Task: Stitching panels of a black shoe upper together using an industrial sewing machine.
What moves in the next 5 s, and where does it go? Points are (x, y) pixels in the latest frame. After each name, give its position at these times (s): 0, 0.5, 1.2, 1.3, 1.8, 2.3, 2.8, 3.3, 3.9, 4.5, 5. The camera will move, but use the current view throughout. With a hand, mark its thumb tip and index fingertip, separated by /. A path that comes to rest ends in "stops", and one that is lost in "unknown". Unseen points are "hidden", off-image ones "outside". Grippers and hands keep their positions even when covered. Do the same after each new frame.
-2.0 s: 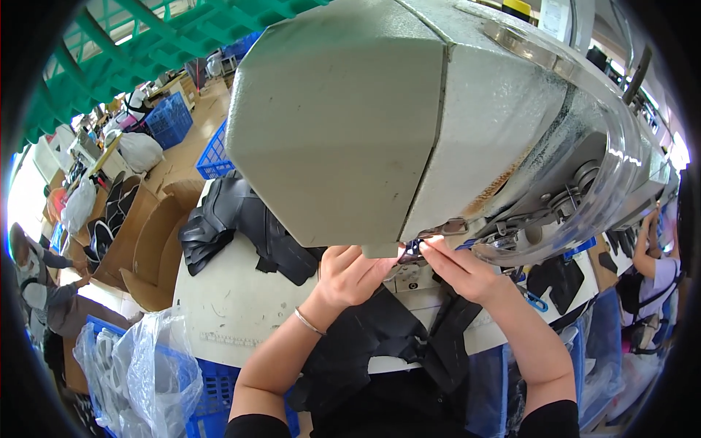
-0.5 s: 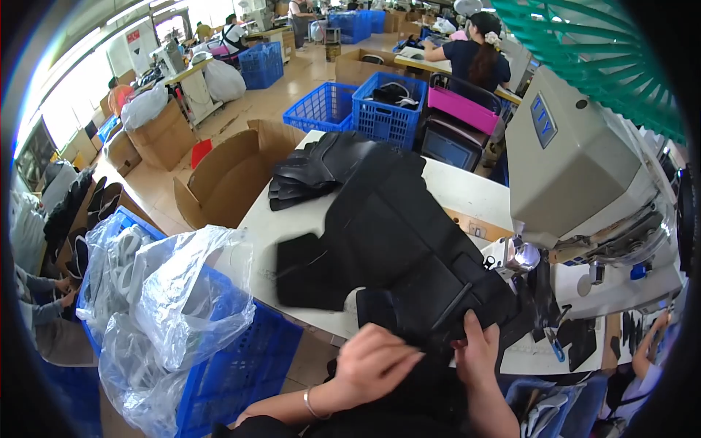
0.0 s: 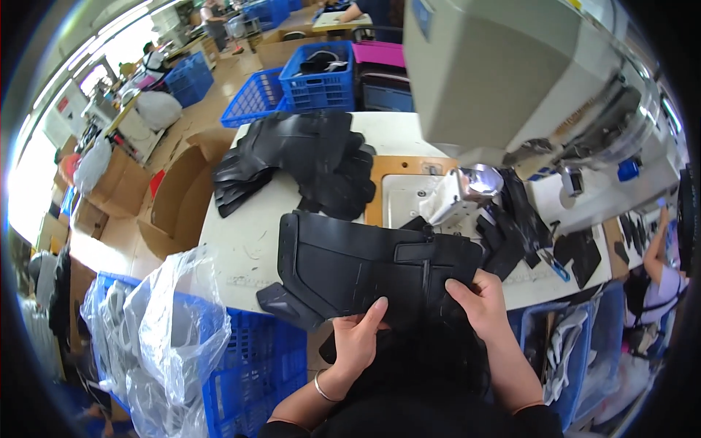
black shoe upper with stitched strip: (378, 268) (390, 276) (393, 276) (394, 276) (400, 267) (426, 267) (431, 266) (416, 269) (353, 247) (304, 152) (297, 165)
left hand: (379, 299)/(382, 289) (388, 308)/(391, 297) (400, 301)/(407, 299) (410, 303)/(415, 300) (391, 296)/(352, 268) (408, 301)/(411, 296) (412, 305)/(416, 298) (404, 308)/(405, 302) (356, 283)/(363, 290) (282, 163)/(284, 182) (275, 282)/(277, 279)
right hand: (448, 281)/(445, 286) (458, 286)/(454, 294) (450, 304)/(450, 287) (454, 301)/(453, 283) (483, 297)/(482, 275) (511, 311)/(515, 280) (515, 308)/(522, 274) (492, 312)/(497, 285) (442, 315)/(445, 295) (506, 303)/(498, 298) (533, 209)/(535, 189)

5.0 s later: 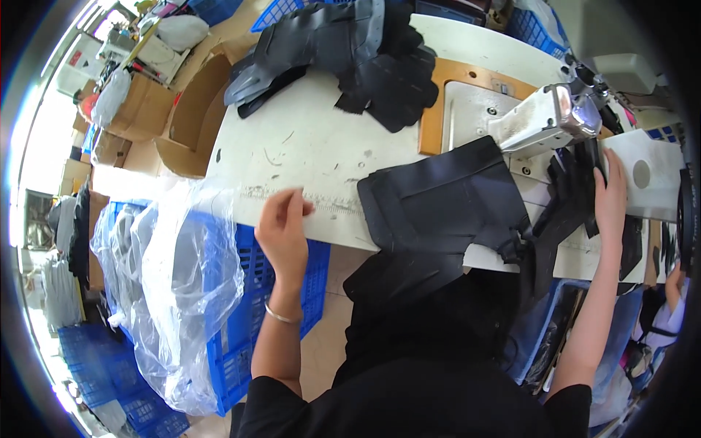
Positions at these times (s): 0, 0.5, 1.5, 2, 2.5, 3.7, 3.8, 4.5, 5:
black shoe upper panel: (455, 208) (455, 208) (455, 208) (460, 208) (473, 205) (496, 188) (495, 189) (503, 181) (496, 174)
narrow black strip: hidden (594, 180) (607, 236) (598, 262) (616, 249) (553, 195) (553, 195) (563, 185) (554, 179)
left hand: (297, 195)/(300, 192) (356, 309)/(359, 304) (394, 207)/(396, 199) (483, 186)/(467, 138) (482, 176)/(482, 156) (548, 136)/(530, 100) (545, 139)/(528, 102) (547, 117)/(535, 101) (534, 113)/(534, 95)
right hand: (601, 170)/(607, 149) (594, 154)/(603, 133) (628, 211)/(618, 197) (611, 255)/(601, 259) (624, 249)/(618, 240) (553, 161)/(555, 157) (555, 159)/(556, 162) (566, 145)/(563, 166) (556, 140)/(553, 146)

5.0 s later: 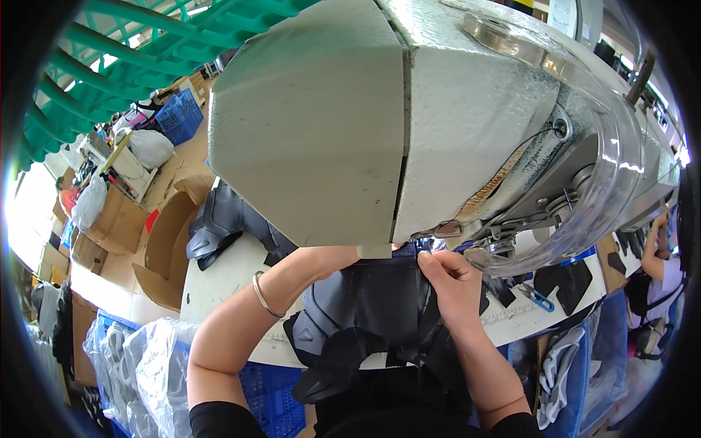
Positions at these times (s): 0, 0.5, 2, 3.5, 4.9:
black shoe upper panel: (381, 298) (382, 298) (385, 286) (396, 293) (383, 282)
left hand: (392, 249)/(398, 228) (398, 241)/(400, 222) (394, 303)/(407, 269) (393, 286)/(405, 256) (398, 274)/(403, 246)
right hand: (421, 259)/(421, 264) (422, 251)/(425, 269) (427, 278)/(431, 245) (429, 260)/(431, 236) (429, 286)/(440, 246)

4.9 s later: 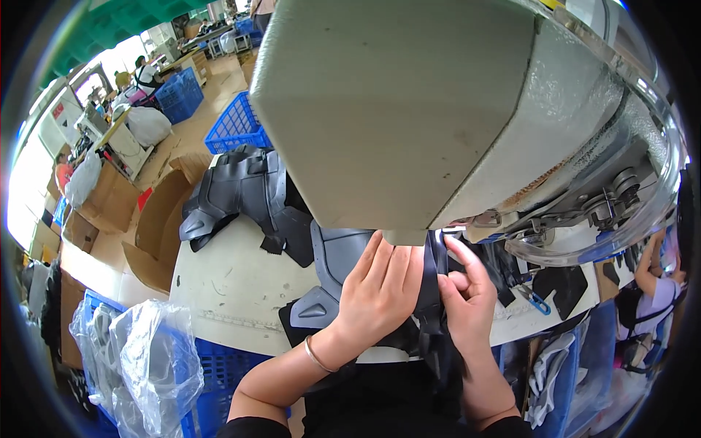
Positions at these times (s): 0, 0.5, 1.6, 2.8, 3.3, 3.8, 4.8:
black shoe upper panel: (389, 274) (407, 272) (415, 278) (411, 262) (406, 254) (426, 259) (442, 257)
narrow black strip: (434, 279) (435, 280) (439, 273) (437, 269) (438, 262) (437, 259) (433, 280)
left hand: (406, 266)/(415, 237) (411, 279)/(415, 276) (413, 271)/(419, 262) (402, 283)/(415, 274) (405, 283)/(416, 275) (390, 259)/(413, 245) (406, 265)/(417, 256)
right hand: (436, 281)/(449, 240) (434, 307)/(425, 316) (433, 300)/(440, 322) (433, 280)/(436, 298) (435, 275)/(447, 301) (454, 256)/(450, 259) (476, 263)/(464, 244)

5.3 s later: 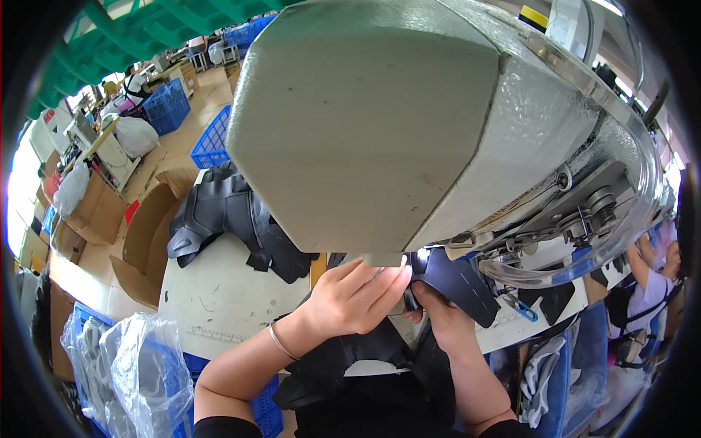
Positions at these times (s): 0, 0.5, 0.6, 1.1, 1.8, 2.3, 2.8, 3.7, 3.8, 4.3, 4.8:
black shoe upper panel: (433, 272) (430, 266) (430, 267) (432, 269) (432, 269) (434, 274) (431, 262) (429, 286) (421, 293) stops
narrow black strip: (411, 296) (408, 285) (408, 285) (408, 288) (411, 278) (412, 270) (412, 267) hidden hidden hidden hidden
left hand: (386, 280)/(403, 270) (378, 273)/(396, 260) (379, 276)/(396, 260) (382, 285)/(399, 268) (384, 272)/(391, 265) (388, 261)/(392, 259) (389, 261)/(392, 259) (386, 277)/(406, 263) (385, 277)/(403, 263) (388, 275)/(400, 263) (393, 269)/(401, 259)
right hand: (415, 287)/(411, 290) (416, 275)/(410, 274) (414, 279)/(407, 279) (414, 284)/(404, 282) (410, 297)/(399, 307) (476, 256)/(477, 251) (435, 250)/(426, 237) (460, 275)/(459, 263) (457, 280)/(451, 267) (454, 270)/(446, 252) (450, 272)/(444, 248)

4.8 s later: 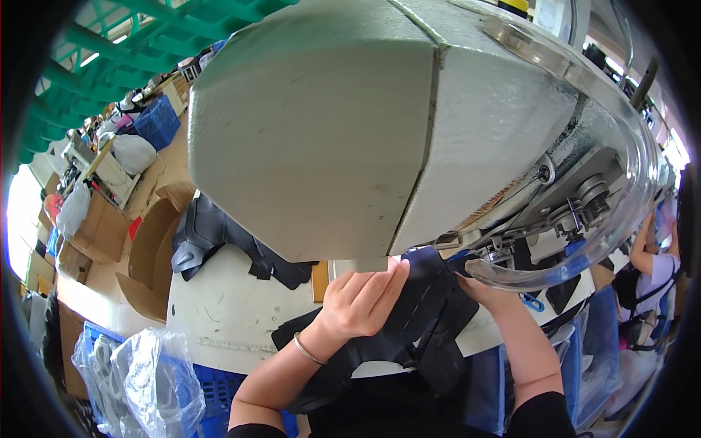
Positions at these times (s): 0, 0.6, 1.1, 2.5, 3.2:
black shoe upper panel: (422, 287) (419, 286) (418, 286) (437, 302) (422, 305)
narrow black strip: hidden hidden hidden (420, 293) (413, 277)
left hand: (392, 269)/(399, 259) (388, 269)/(395, 258) (391, 267)/(401, 253) (405, 288)/(437, 282) (411, 270)/(443, 277)
right hand: (452, 267)/(444, 244) (451, 272)/(448, 244) (443, 266)/(443, 232) (441, 348)/(436, 344) (491, 311)/(497, 283)

